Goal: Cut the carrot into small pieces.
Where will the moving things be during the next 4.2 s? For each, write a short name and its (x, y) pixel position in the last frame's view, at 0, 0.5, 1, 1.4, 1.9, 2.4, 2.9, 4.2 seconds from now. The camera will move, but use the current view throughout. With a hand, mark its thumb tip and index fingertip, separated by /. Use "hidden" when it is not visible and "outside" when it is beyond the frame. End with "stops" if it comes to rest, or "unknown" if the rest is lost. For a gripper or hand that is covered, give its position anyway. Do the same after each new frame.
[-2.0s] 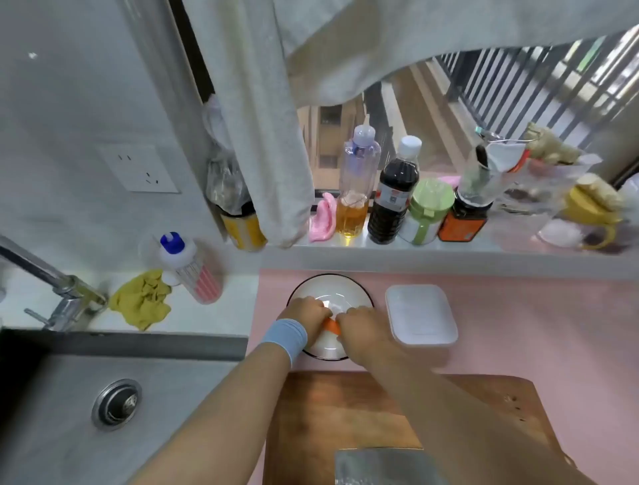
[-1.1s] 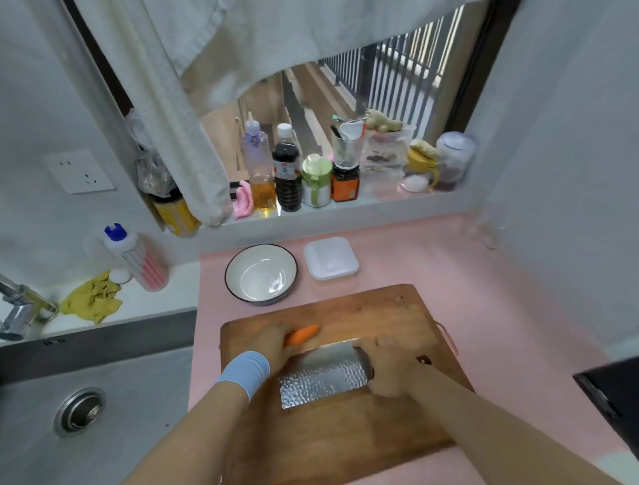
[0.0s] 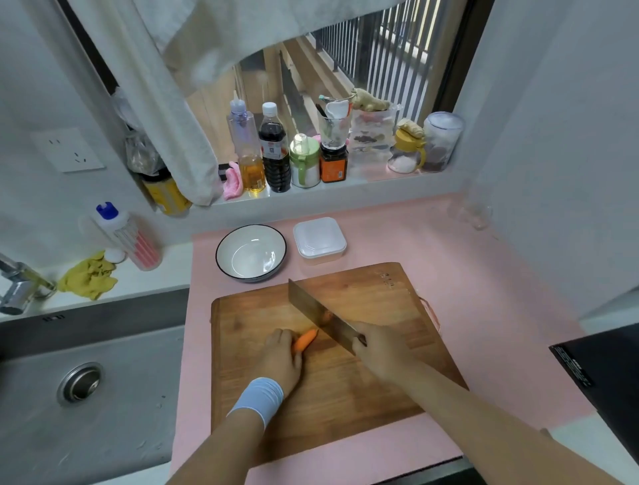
steel cleaver: (324, 318) (309, 319) (313, 325) (314, 325) (328, 292) (343, 315) (347, 320) (323, 313)
carrot: (303, 342) (310, 340) (311, 340) (309, 341) (313, 340) hidden hidden (290, 352)
small carrot tip: hidden hidden hidden hidden hidden (341, 295) (339, 299) (233, 304)
left hand: (301, 347)/(296, 344) (308, 346)/(309, 339) (308, 344)/(307, 340) (308, 344)/(307, 340) (322, 340)/(314, 327) (318, 306)/(320, 296) (340, 296)/(342, 296) (285, 328)/(272, 329)
right hand: (354, 337)/(340, 335) (343, 339)/(336, 342) (344, 343)/(343, 350) (340, 341)/(339, 348) (367, 311)/(373, 329) (375, 336)/(360, 321) (371, 316)/(360, 299) (329, 311)/(322, 306)

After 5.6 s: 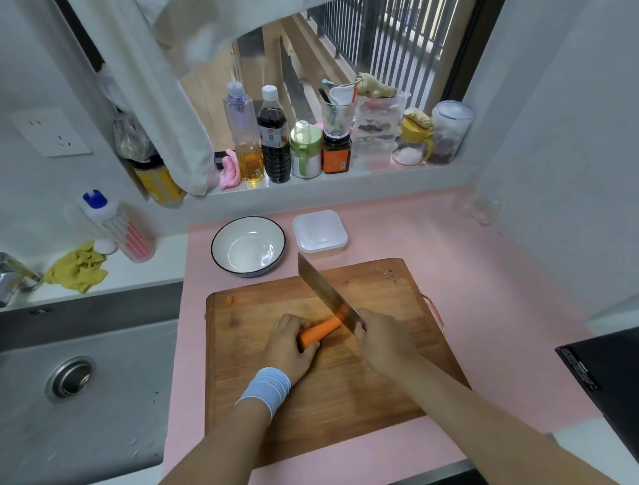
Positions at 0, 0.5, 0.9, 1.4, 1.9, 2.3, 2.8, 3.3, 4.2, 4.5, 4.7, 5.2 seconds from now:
steel cleaver: (330, 295) (321, 305) (321, 306) (319, 304) (321, 305) (318, 304) (311, 311) (315, 312) (308, 313) (310, 313) (311, 314) (297, 318)
carrot: (318, 332) (314, 331) (315, 330) (316, 329) (315, 330) (313, 331) (312, 331) (311, 332) (307, 332) (308, 333) (303, 334) (288, 339)
left hand: (316, 344)/(311, 330) (314, 338)/(307, 332) (315, 337)/(306, 333) (315, 336)/(306, 331) (315, 338)/(308, 330) (309, 343)/(302, 335) (309, 342)/(301, 336) (310, 343)/(301, 335) (308, 342)/(300, 336) (309, 341)/(300, 337) (308, 341)/(301, 332) (285, 351)/(280, 337)
right hand: (358, 319)/(351, 324) (344, 333)/(341, 339) (348, 337)/(343, 342) (344, 338)/(338, 344) (345, 339)/(338, 343) (345, 332)/(339, 341) (337, 344)/(335, 355) (342, 337)/(338, 346) (332, 347)/(330, 351) (334, 346)/(331, 349) (333, 345)/(330, 352) (323, 342)/(321, 354)

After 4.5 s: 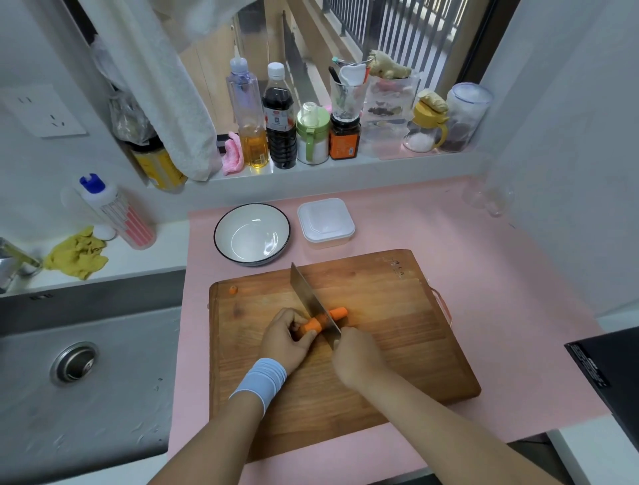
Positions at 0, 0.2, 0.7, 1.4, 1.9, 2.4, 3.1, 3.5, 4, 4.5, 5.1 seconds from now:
steel cleaver: (316, 305) (316, 306) (302, 311) (295, 315) (280, 318) (287, 309) (287, 308) (287, 308) (285, 311) (285, 317) (289, 310)
carrot: (313, 325) (308, 327) (293, 331) (296, 325) (297, 326) stops
left hand: (315, 334)/(305, 329) (314, 334)/(307, 324) (289, 343)/(285, 329) (297, 333)/(298, 330) (296, 332)/(297, 326) (296, 332)/(297, 331) stops
right hand: (340, 340)/(337, 342) (339, 338)/(336, 345) (329, 336)/(327, 348) (329, 339)/(323, 343) (322, 343)/(311, 328) (327, 335)/(325, 345) (325, 331)/(325, 340) (318, 333)/(319, 341) (316, 332)/(318, 339) (330, 345)/(325, 349) (330, 331)/(331, 342)

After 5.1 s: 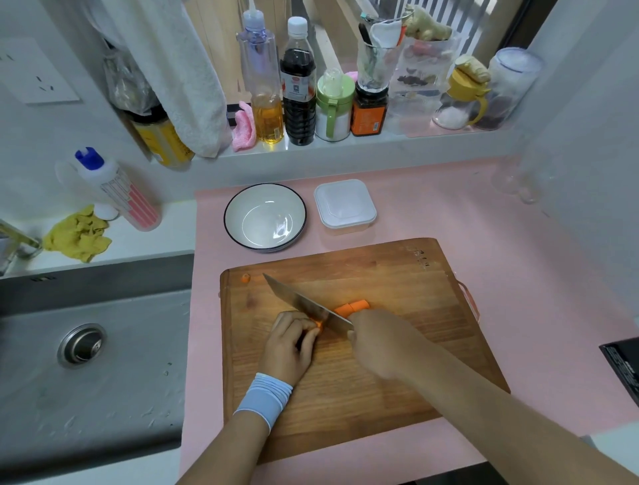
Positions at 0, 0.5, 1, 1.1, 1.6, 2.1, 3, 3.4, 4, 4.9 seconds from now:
right hand: (354, 330)/(356, 343) (347, 330)/(353, 346) (339, 331)/(342, 342) (339, 334)/(342, 346) (342, 332)/(344, 344) (341, 332)/(346, 345) (343, 335)/(344, 348) (338, 339)/(340, 351) (337, 337)/(335, 343) (339, 339)/(339, 347)

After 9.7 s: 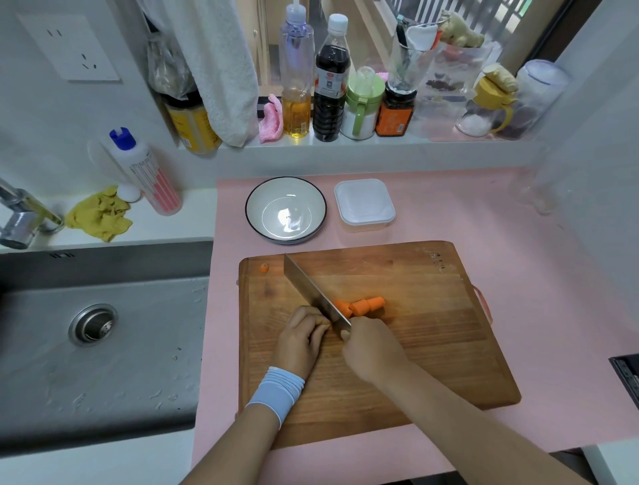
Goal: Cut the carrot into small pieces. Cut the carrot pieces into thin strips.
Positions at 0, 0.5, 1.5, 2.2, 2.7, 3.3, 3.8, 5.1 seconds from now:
steel cleaver: (316, 296) (333, 295) (337, 324) (385, 268) (384, 270) (376, 295) (396, 301) (382, 307)
carrot: (338, 309) (325, 313) (337, 294) (339, 310) (333, 299) (311, 293) stops
cylindrical carrot chunk: (359, 307) (359, 307) (359, 307) (359, 307) (359, 307) (360, 327) (367, 322) hidden
left hand: (321, 324)/(325, 321) (321, 316)/(321, 311) (343, 300)/(344, 290) (355, 325)/(349, 287) (359, 305)/(352, 285) (364, 337)/(367, 325) (367, 330)/(369, 315) (378, 320)/(377, 319)
right hand: (347, 331)/(348, 339) (359, 325)/(365, 341) (399, 343)/(389, 336) (416, 298)/(408, 306) (416, 305)/(407, 315) (406, 328)/(407, 344) (419, 331)/(416, 347) (418, 332)/(403, 323)

